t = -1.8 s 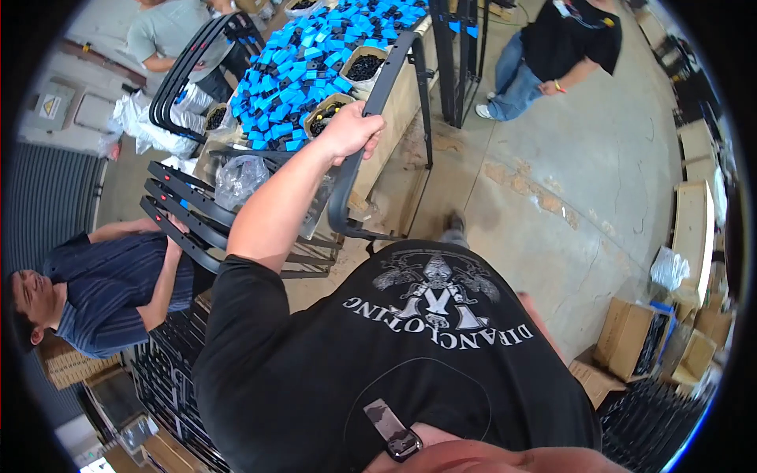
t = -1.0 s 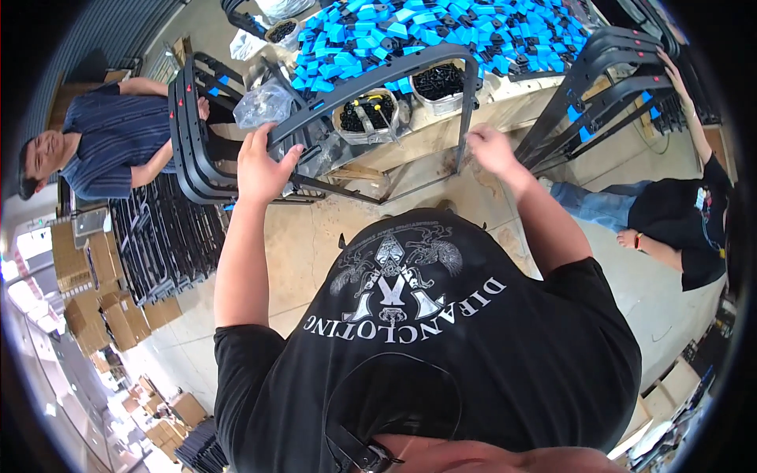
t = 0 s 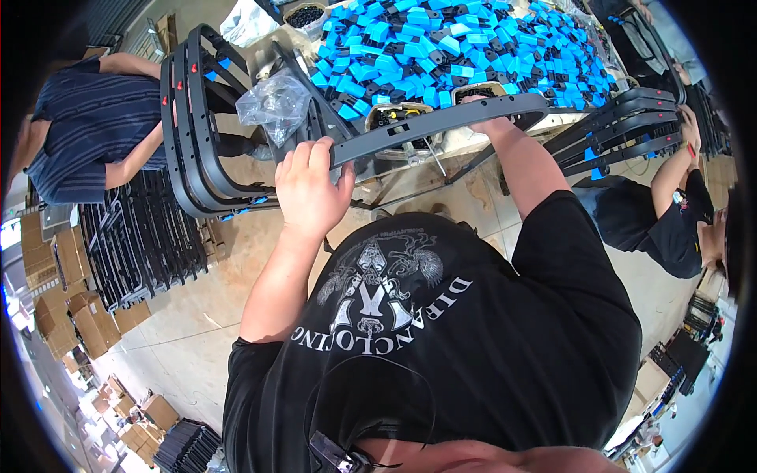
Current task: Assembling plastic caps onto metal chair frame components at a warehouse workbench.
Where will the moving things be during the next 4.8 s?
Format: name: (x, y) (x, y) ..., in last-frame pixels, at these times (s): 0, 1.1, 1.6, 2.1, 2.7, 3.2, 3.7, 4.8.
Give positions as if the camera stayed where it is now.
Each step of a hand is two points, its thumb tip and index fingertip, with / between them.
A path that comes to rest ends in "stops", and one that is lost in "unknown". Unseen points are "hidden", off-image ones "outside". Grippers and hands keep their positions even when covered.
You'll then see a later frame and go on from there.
black metal chair frame: (420, 124) (436, 113) (419, 113) stops
handful of black bolts: hidden hidden (484, 137) (500, 185) (503, 189) (500, 188) (488, 178) (500, 183)
left hand: (346, 166)/(331, 142) (356, 170)/(324, 143) (387, 187)/(384, 177) (393, 134)/(390, 123) (403, 139)/(398, 124) (392, 119)/(388, 116) (396, 128)/(385, 110) (399, 64)/(361, 57)
right hand: (460, 114)/(462, 108) (459, 105)/(458, 100) (491, 129)/(480, 133) (500, 175)/(493, 175) (503, 177)/(499, 179) (498, 177)/(495, 179) (484, 166)/(480, 169) (497, 173)/(489, 171)

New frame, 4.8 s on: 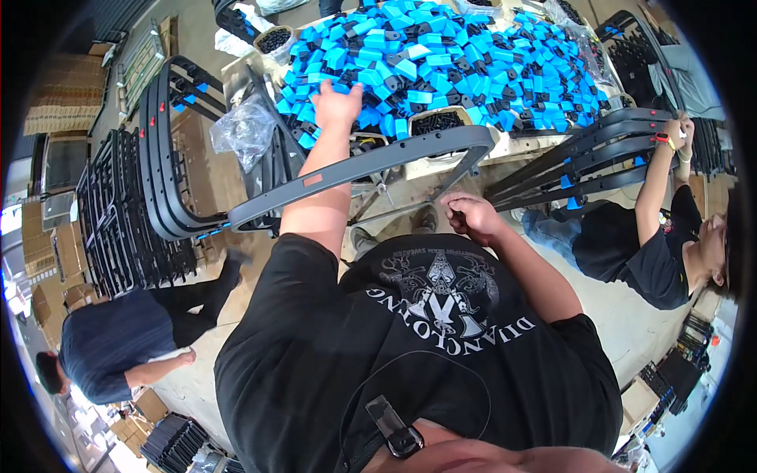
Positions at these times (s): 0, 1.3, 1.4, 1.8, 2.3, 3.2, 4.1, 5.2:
blue and black plastic cap: (339, 89) (451, 199) (454, 198) (458, 191) (475, 198) (468, 179) hidden (473, 178)
handful of black bolts: (455, 215) (475, 215) (477, 215) (489, 199) (495, 189) hidden (485, 195) hidden
left hand: (357, 90)/(322, 84) (464, 206)/(456, 196) (466, 206)/(457, 195) (469, 189)/(454, 182) (481, 189)/(478, 185) (472, 185)/(473, 183) (483, 194)/(481, 183) (455, 166)/(459, 180)
right hand: (452, 205)/(444, 202) (475, 206)/(464, 201) (475, 204)/(466, 200) (487, 187)/(481, 192) (490, 168)/(484, 177) (476, 149)/(471, 172) (484, 173)/(474, 183) (475, 171)/(478, 170)

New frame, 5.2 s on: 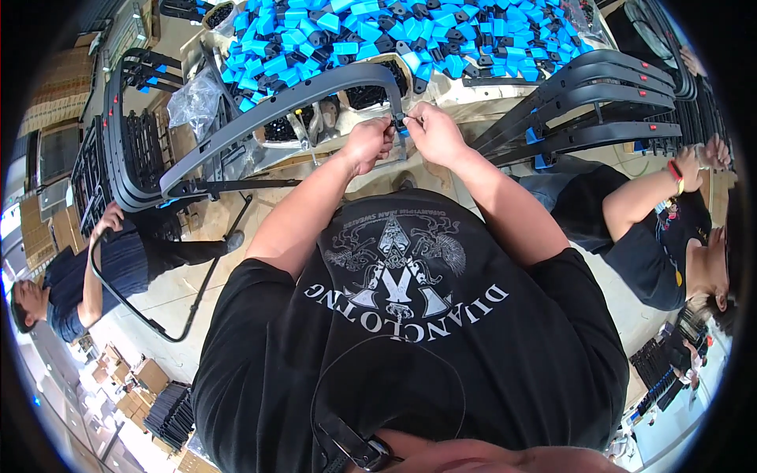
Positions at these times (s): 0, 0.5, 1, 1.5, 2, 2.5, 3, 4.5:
blue and black plastic cap: hidden hidden hidden hidden hidden hidden (299, 44) (234, 204)
left hand: (389, 118)/(393, 134) (393, 128)/(390, 126) (383, 113)/(387, 121) (396, 130)/(391, 121) (359, 171)/(357, 156) (262, 193)/(258, 194) (231, 231)/(229, 234) (223, 192)/(229, 192)
right hand: (408, 122)/(414, 122) (407, 122)/(414, 120) (407, 121)/(414, 120) (409, 120)/(415, 118) (352, 138)/(345, 150) (293, 98)/(301, 82) (302, 49)/(310, 33) (232, 207)/(232, 192)

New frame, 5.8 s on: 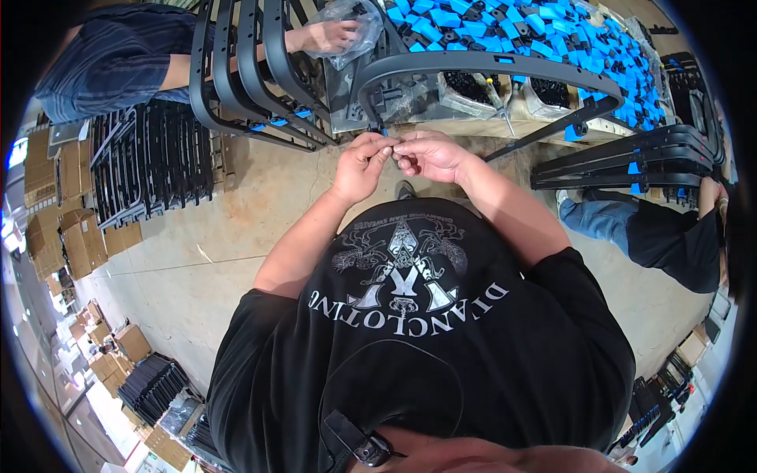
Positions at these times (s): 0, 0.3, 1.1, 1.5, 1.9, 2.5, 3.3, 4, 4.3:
yellow and black T-handle screwdriver: (498, 95) (498, 95) (498, 95) (498, 95) (498, 95) (498, 95) (498, 95) (452, 105) (405, 136)
silver ratchet wrench: (492, 95) (492, 95) (492, 95) (492, 95) (492, 95) (492, 95) (492, 95) (485, 128) (475, 143)
left hand: (390, 151)/(396, 144) (370, 133)/(365, 134) (373, 132)/(365, 140) (373, 132)/(365, 140) (372, 133)/(365, 140) (374, 134)/(366, 140) (372, 132)/(364, 139) (403, 150)/(397, 142) (403, 144)/(396, 123)
right hand: (399, 146)/(398, 151) (389, 132)/(388, 129) (387, 131)/(384, 126) (387, 131)/(384, 126) (385, 125)/(384, 128) (384, 118)/(385, 128) (391, 109)/(393, 124) (470, 131)/(464, 124) (473, 150)/(466, 134)

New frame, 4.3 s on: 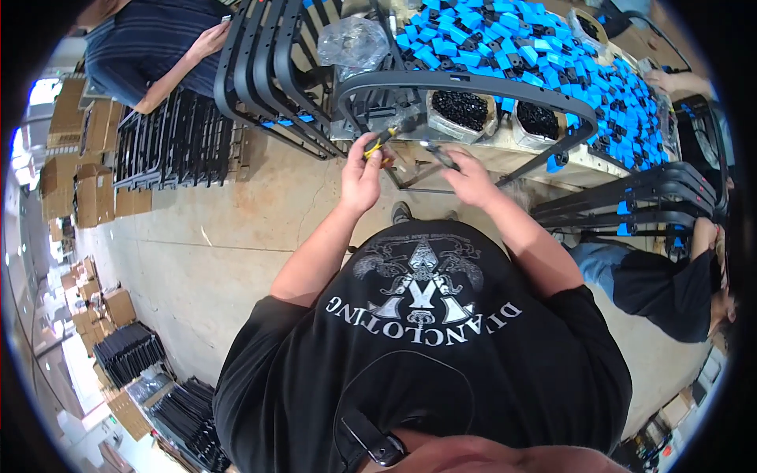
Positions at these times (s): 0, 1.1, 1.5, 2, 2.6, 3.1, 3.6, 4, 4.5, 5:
yellow and black T-handle screwdriver: (376, 144) (335, 139) (340, 141) (332, 142) (331, 141) (330, 142) (333, 141) stops
silver ratchet wrench: (441, 157) (425, 192) (396, 174) (367, 170) (364, 174) (361, 178) (369, 152) (365, 177) (371, 185) (371, 178)
left hand: (378, 152)/(375, 134) (349, 132)/(343, 132) (351, 135)/(351, 134) stops
right hand: (442, 166)/(439, 151) (427, 199)/(427, 199) (390, 165)/(389, 166) (360, 158)/(362, 164) (359, 160)/(361, 168) (365, 156)/(368, 160) (365, 167)/(370, 169) (364, 162)/(365, 168) (360, 168)/(364, 176) (368, 167)/(376, 163)

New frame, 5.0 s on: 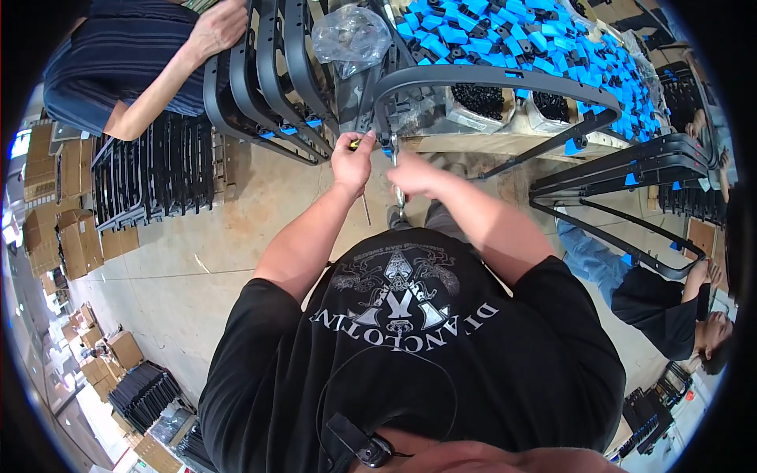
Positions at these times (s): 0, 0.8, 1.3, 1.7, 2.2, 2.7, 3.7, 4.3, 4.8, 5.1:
yellow and black T-handle screwdriver: (354, 144) (350, 147) (353, 148) (351, 146) (330, 163) (522, 156) (583, 137) stops
silver ratchet wrench: (399, 183) (394, 153) (396, 168) (396, 172) (484, 186) (504, 170) (560, 169) (566, 156) (572, 162) (565, 154)
left hand: (369, 137)/(365, 143) (368, 136)/(364, 141) (372, 169)/(362, 167) (371, 157)/(365, 159) (356, 160)/(354, 166) (499, 175)/(494, 166) (574, 157)/(564, 143) (576, 150)/(576, 153) (579, 147)/(579, 157) (576, 154)/(578, 161)
right hand: (389, 171)/(396, 165) (390, 176)/(404, 162) (383, 191)/(407, 166) (386, 186)/(401, 171) (479, 200)/(479, 195) (511, 154)/(494, 148) (587, 130)/(576, 133) stops

